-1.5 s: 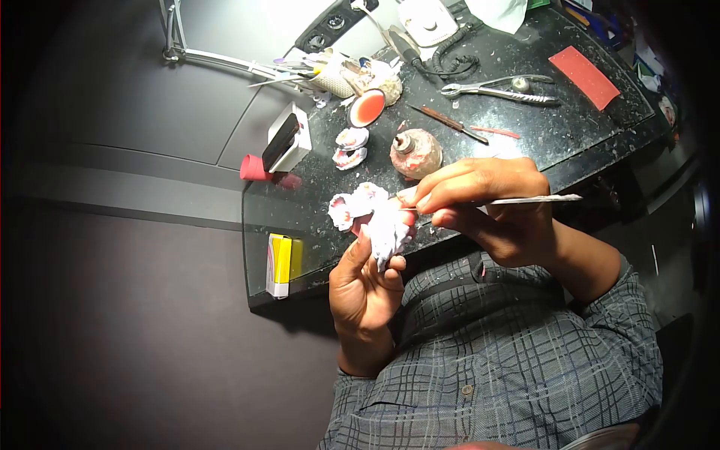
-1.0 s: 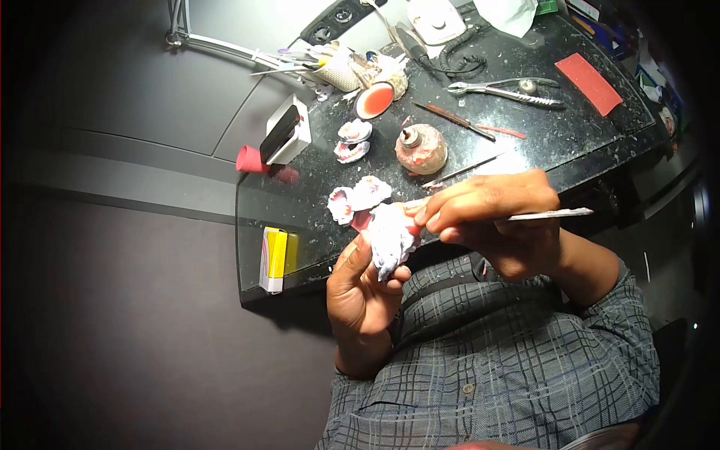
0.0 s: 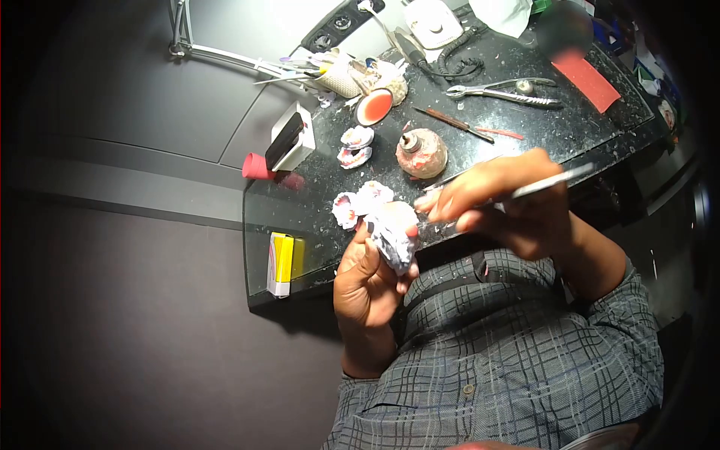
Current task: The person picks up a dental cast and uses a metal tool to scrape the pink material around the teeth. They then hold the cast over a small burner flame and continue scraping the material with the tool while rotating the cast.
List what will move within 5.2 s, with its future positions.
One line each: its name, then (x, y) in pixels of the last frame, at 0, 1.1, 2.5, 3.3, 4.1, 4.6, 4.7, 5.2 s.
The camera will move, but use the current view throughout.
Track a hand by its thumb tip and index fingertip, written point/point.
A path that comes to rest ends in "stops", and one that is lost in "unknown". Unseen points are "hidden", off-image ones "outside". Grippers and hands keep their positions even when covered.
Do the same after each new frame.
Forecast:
white dental cast with pink wax gums and teeth: (394, 234) (334, 202) (322, 210) (316, 219) (306, 221) (282, 191) (282, 190) (285, 180)
flat metal wax carving tool: (512, 195) (502, 100) (488, 112) (483, 119) (476, 132) (483, 125) stops
left hand: (359, 237)/(390, 209) (307, 209)/(310, 165) (317, 197)/(340, 195) (306, 203)/(329, 203) (289, 205)/(314, 201) (261, 192)/(285, 163) (271, 192)/(287, 163) (260, 172)/(286, 153)
right hand: (457, 221)/(453, 211) (478, 112)/(475, 117) (459, 128)/(461, 129) (456, 131)/(461, 134) (442, 140)/(448, 142) (455, 140)/(459, 142) (454, 142)/(460, 144) (453, 147)/(458, 147)

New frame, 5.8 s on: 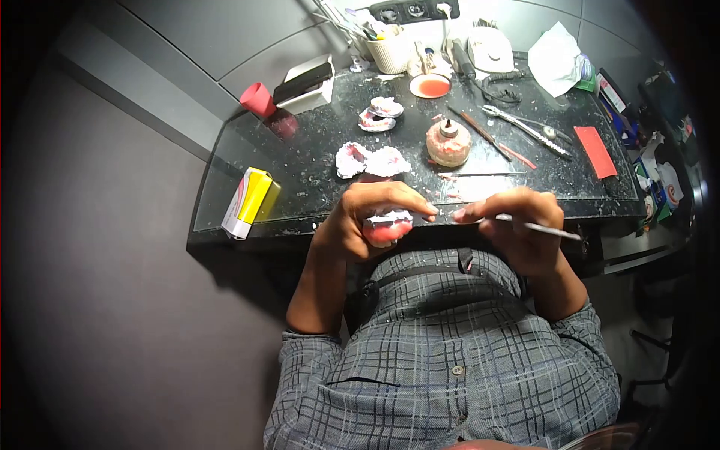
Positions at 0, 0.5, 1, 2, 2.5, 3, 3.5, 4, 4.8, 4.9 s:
white dental cast with pink wax gums and teeth: (387, 226) (398, 240) (398, 240) (401, 240) (400, 241) (398, 241) (398, 241) (396, 241) (397, 247) (398, 247)
flat metal wax carving tool: (520, 224) (489, 264) stops
left hand: (405, 221)/(427, 206) (410, 246)/(433, 221) (409, 249)/(430, 219) (415, 260)/(432, 219) (419, 255)/(432, 222) (402, 258)/(428, 224) (412, 256)/(427, 228) (398, 254)/(424, 224) (399, 264)/(427, 225) (401, 264)/(430, 226)
right hand: (480, 222)/(479, 209) (444, 261)/(445, 244) (439, 259)/(441, 243) (443, 256)/(446, 241) (446, 256)/(445, 242) (448, 254)/(447, 242) (448, 253)/(447, 242) (450, 248)/(447, 242) (445, 254)/(445, 244) (444, 255)/(445, 245)

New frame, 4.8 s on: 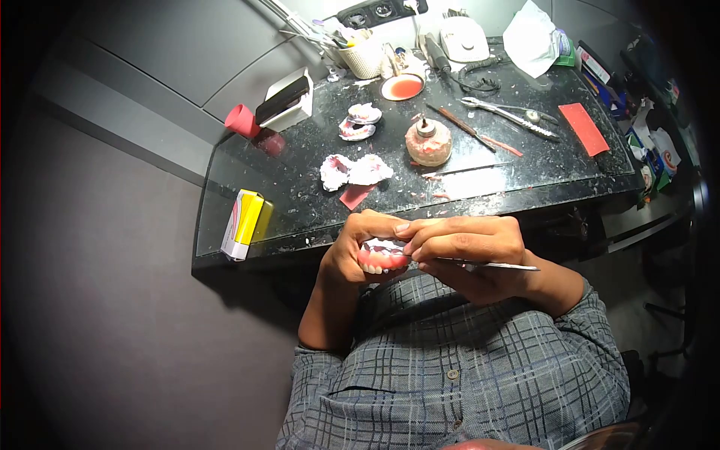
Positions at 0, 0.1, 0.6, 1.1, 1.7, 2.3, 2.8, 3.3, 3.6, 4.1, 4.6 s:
white dental cast with pink wax gums and teeth: (384, 255) (384, 255) (383, 253) (384, 251) (383, 243) (387, 219) (396, 217) (393, 217) (396, 215) (403, 217) (409, 227)
flat metal wax carving tool: (471, 263) (472, 263) (469, 267) (467, 263) (463, 264) (490, 213) (480, 221) (476, 222) (474, 214) (475, 202) (482, 192)
left hand: (387, 272)/(411, 231) (389, 272)/(414, 231) (394, 265)/(407, 234) (392, 268)/(410, 238) (399, 259)/(409, 242) (360, 213)/(386, 171) (425, 245)/(376, 181) (426, 238)/(372, 179) (425, 237)/(376, 179) (438, 240)/(388, 173) (413, 242)/(394, 174)
right hand: (424, 261)/(422, 251) (424, 262)/(422, 252) (425, 261)/(421, 252) (426, 253)/(420, 245) (419, 250)/(416, 236) (449, 208)/(442, 197) (436, 222)/(432, 211) (434, 219)/(428, 211) (439, 216)/(431, 208) (442, 213)/(432, 208) (453, 198)/(442, 191)

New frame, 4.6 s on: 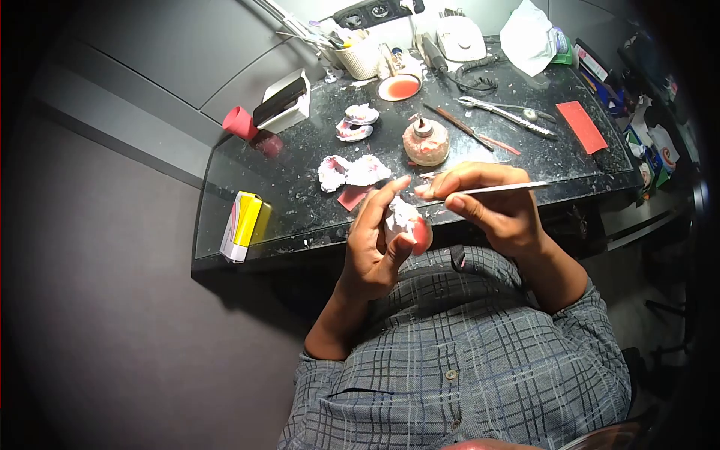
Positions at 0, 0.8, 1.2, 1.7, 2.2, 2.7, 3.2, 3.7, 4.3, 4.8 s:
white dental cast with pink wax gums and teeth: (407, 227) (405, 236) (400, 244) (398, 245) (393, 249) (395, 249) (395, 247) stops
flat metal wax carving tool: (479, 191) (483, 194) (496, 172) (479, 231) (474, 244) (476, 233) (473, 231) (473, 233) (475, 225) (470, 223)
left hand: (411, 242)/(392, 174) (419, 250)/(403, 181) (376, 217)/(413, 198) (378, 213)/(408, 198) (362, 218)/(409, 206) (372, 219)/(405, 206) (363, 215)/(405, 205) (352, 217)/(405, 209) (358, 221)/(403, 205) (349, 211)/(403, 207)
right hand: (451, 198)/(440, 191) (456, 207)/(446, 212) (497, 191)/(479, 192) (440, 235)/(435, 221) (432, 249)/(428, 238) (437, 242)/(430, 238) (431, 240)/(424, 230) (431, 243)/(424, 233) (433, 238)/(426, 228) (434, 237)/(423, 232)

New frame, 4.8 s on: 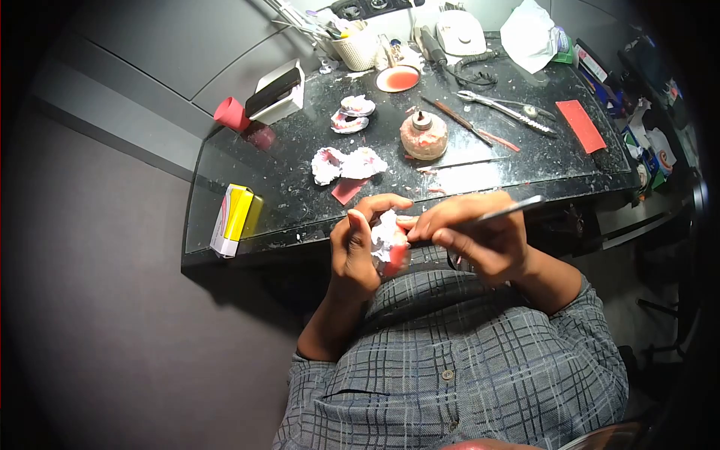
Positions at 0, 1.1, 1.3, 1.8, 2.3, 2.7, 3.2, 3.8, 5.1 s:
white dental cast with pink wax gums and teeth: (389, 243) (387, 238) (387, 238) (388, 237) (389, 237) (378, 234) (364, 182) (343, 143) (368, 121)
flat metal wax carving tool: (474, 220) (475, 250) (472, 242) (476, 232) (471, 221) (492, 162) (531, 103) hidden (511, 144)
round wax-covered glass spirit burner: (423, 135) (423, 135) (423, 135) (423, 135) (423, 135) (423, 135) (423, 135) (423, 135) (419, 153)
left hand: (347, 205)/(402, 201) (361, 246)/(388, 199) (358, 232)/(385, 202) (349, 213)/(389, 201) (357, 207)/(384, 202) (337, 194)/(382, 200) (345, 171)/(338, 145) (347, 156)/(316, 134) (366, 137)/(358, 119)
right hand: (436, 234)/(425, 229) (427, 252)/(419, 240) (426, 242)/(417, 230) (431, 236)/(424, 226) (431, 232)/(422, 222) (473, 165)/(456, 169) (511, 103)/(509, 121) (459, 161)/(474, 123) (423, 178)/(446, 127)

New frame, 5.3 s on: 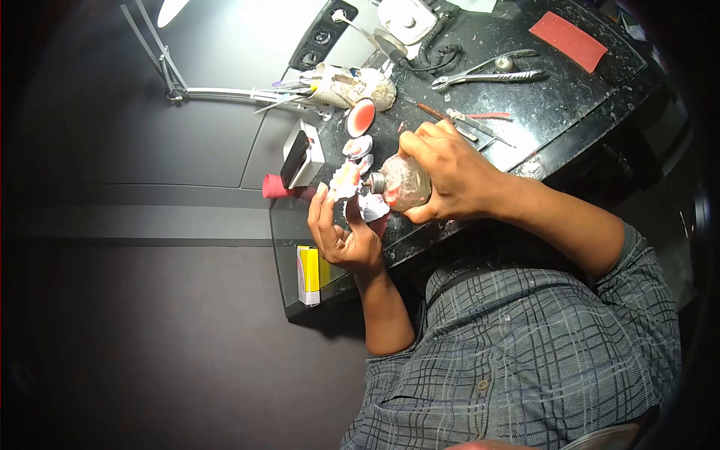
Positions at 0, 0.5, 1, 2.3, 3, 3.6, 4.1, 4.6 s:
white dental cast with pink wax gums and teeth: (345, 181) (347, 184) (347, 198) (356, 201) (359, 210) (352, 218) (347, 214) (346, 204)
round wax-covered glass spirit burner: (403, 182) (405, 182) (408, 173) (409, 176) (408, 167) (409, 170) stops
left hand: (354, 193)/(333, 189) (352, 197)/(332, 191) (345, 203)/(334, 195) (360, 209)/(345, 200) (349, 219)/(343, 205) (334, 234)/(331, 211) (332, 228)/(344, 203) (337, 220)/(342, 199)
right hand: (412, 210)/(407, 152) (414, 205)/(411, 152) (411, 197)/(416, 145) (416, 200)/(417, 149) (416, 190)/(421, 142) stops

